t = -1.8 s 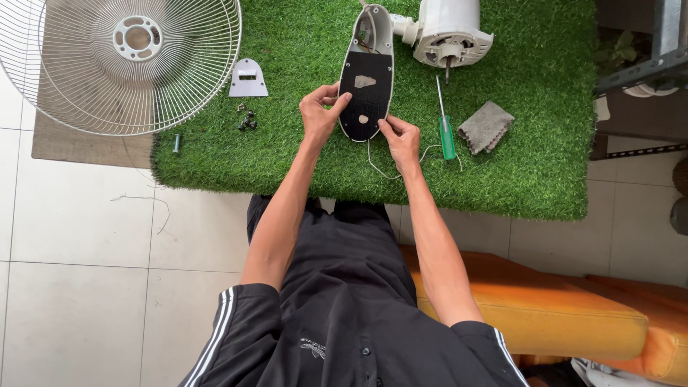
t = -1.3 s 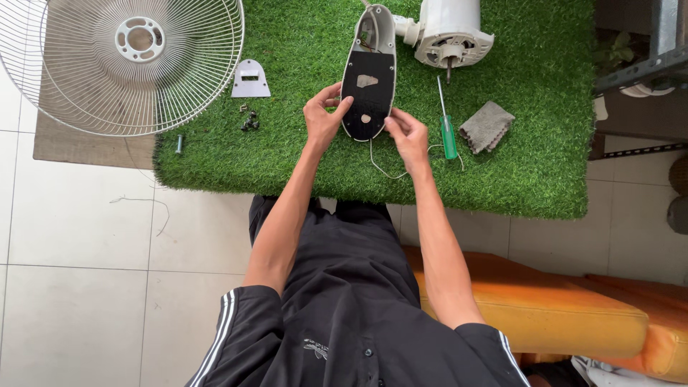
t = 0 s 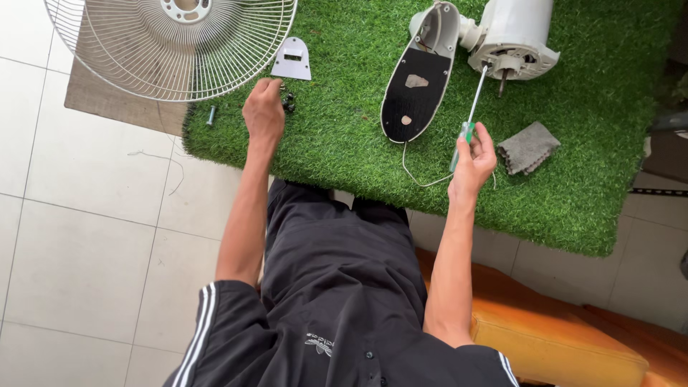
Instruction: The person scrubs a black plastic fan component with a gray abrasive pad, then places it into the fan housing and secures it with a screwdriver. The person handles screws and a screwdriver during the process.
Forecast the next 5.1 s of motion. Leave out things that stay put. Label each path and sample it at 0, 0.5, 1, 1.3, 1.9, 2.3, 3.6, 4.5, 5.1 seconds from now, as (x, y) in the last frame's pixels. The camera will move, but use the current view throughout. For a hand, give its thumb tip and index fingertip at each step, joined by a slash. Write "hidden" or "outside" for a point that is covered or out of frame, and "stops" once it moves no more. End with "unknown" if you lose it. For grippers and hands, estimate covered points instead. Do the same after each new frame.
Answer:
green-handled screwdriver: (469, 121) (460, 123) (415, 139) (378, 169) (394, 181) (398, 187) (400, 190) (436, 186) (432, 185)
small silver screw: hidden hidden (299, 99) (336, 116) (360, 133) (368, 143) (377, 140) (425, 131) (421, 131)
left hand: (275, 87)/(278, 83) (273, 87)/(275, 90) (299, 108)/(293, 93) (331, 117)/(333, 111) (356, 134)/(362, 130) (362, 140)/(368, 137) (370, 143)/(376, 136) (405, 112)/(394, 84) (404, 112)/(394, 83)
right hand: (460, 139)/(477, 123) (452, 142)/(468, 125) (415, 164)/(423, 137) (385, 186)/(385, 161) (399, 198)/(401, 174) (404, 202)/(406, 180) (400, 211)/(407, 185) (431, 206)/(443, 184) (429, 204)/(440, 182)

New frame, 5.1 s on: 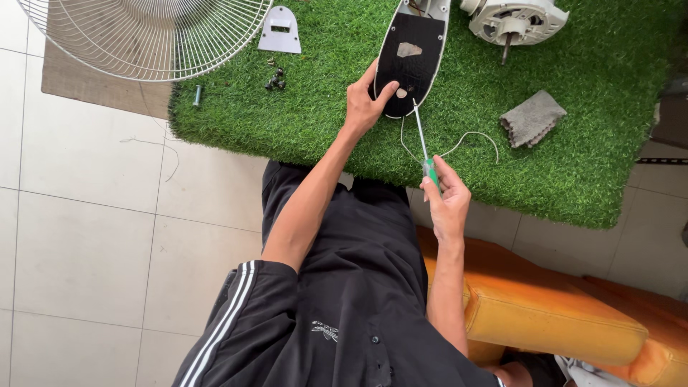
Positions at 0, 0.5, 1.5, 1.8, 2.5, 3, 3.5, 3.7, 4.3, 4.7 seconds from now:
green-handled screwdriver: (427, 158) (425, 158) (399, 157) (398, 158) (397, 159) (394, 160) (392, 158) (396, 160) (426, 159) (428, 160)
small silver screw: (414, 102) (413, 101) (376, 108) (362, 105) (337, 100) (319, 97) stops
small black screw: hidden hidden hidden hidden (293, 90) (358, 101) (361, 102) (366, 107) (413, 99) (417, 108)
left hand: (396, 84)/(383, 53) (396, 84)/(384, 54) (373, 102)/(376, 98) (321, 103)/(317, 89) (293, 95)/(292, 85) (354, 107)/(356, 93) (356, 108)/(358, 100) (361, 113)/(364, 102) (396, 114)/(403, 96) (400, 94)/(365, 56)
right hand: (424, 179)/(435, 156) (423, 179)/(434, 155) (401, 178)/(407, 152) (401, 178)/(406, 153) (400, 180)/(405, 153) (398, 183)/(403, 155) (396, 181)/(402, 153) (399, 181)/(404, 155) (424, 181)/(434, 158) (426, 180)/(435, 160)

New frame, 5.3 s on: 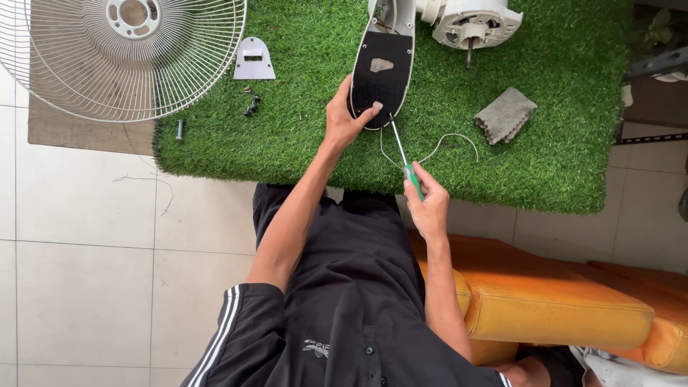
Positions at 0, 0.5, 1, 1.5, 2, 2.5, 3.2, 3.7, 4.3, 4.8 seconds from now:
green-handled screwdriver: (406, 164) (408, 151) (407, 145) (408, 145) (404, 140) (406, 137) (403, 133) (406, 127) stops
small black screw: (390, 116) (387, 114) (386, 116) (383, 115) (384, 113) (384, 111) (385, 110) (385, 107) stops
left hand: (377, 109)/(359, 71) (374, 109)/(358, 71) (373, 112)/(357, 70) (373, 110)/(357, 69) (374, 111)/(358, 70) (375, 110)/(358, 69) (378, 91)/(358, 62) stops
right hand: (405, 182)/(414, 161) (410, 167)/(411, 146) (411, 158)/(413, 145) (415, 168)/(414, 148) (404, 159)/(417, 143) (407, 150)/(422, 145) (406, 155)/(415, 142) (407, 138)/(427, 135) (402, 144)/(417, 133) (406, 136)/(421, 125)

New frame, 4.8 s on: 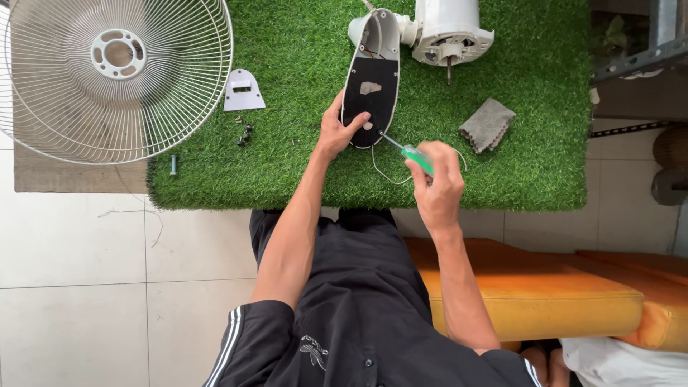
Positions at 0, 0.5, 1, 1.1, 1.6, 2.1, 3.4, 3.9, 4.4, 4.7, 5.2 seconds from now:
left hand: (368, 116)/(355, 84) (368, 116)/(356, 85) (368, 116)/(348, 80) (365, 118)/(380, 100) (377, 138)/(382, 102) stops
right hand: (407, 160)/(421, 149) (412, 166)/(428, 161) (405, 179)/(415, 171) (405, 178)/(414, 170) (404, 177)/(413, 169) (414, 163)/(431, 158) (409, 163)/(425, 160) (410, 168)/(421, 159) (417, 163)/(435, 156) (416, 170)/(427, 162) (411, 170)/(431, 159)

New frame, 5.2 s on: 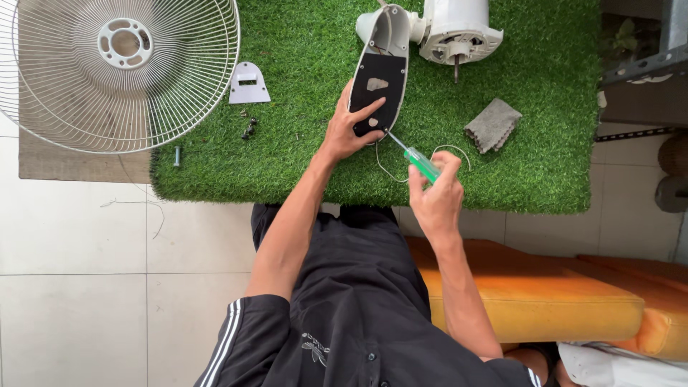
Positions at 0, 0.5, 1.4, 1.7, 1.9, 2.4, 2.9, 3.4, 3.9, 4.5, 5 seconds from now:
left hand: (379, 138)/(383, 103) (373, 126)/(381, 103) (374, 124)/(376, 94) (374, 124)/(377, 94) (374, 124)/(377, 94) (374, 123)/(377, 93) (373, 122)/(376, 91) (375, 123)/(377, 94) (364, 112)/(329, 76) (368, 116)/(356, 80) (367, 93)/(363, 85)
right hand: (413, 168)/(434, 158) (415, 167)/(430, 166) (415, 176)/(431, 162) (416, 170)/(429, 165) (417, 164)/(431, 163) (414, 168)/(429, 163) (414, 171)/(430, 158) (410, 164)/(428, 165) (412, 175)/(425, 159) (422, 166)/(437, 174) (399, 179)/(412, 163)

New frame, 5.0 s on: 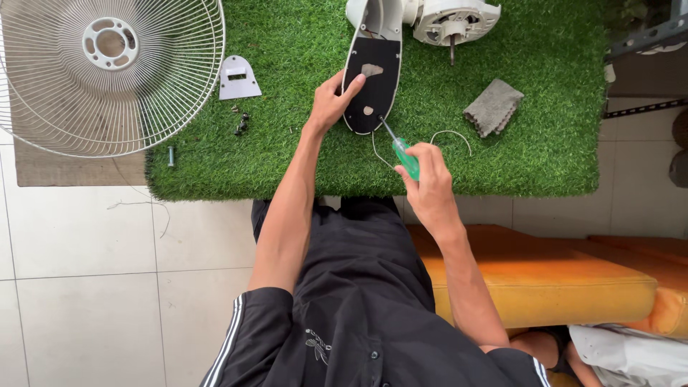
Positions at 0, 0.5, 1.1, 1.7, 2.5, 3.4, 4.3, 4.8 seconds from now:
right hand: (397, 167)/(409, 150) (400, 158)/(410, 149) (404, 162)/(414, 146) (406, 163)/(409, 148) (404, 147)/(424, 133) (411, 140)/(428, 142) (394, 148)/(417, 139) (397, 148)/(410, 146)

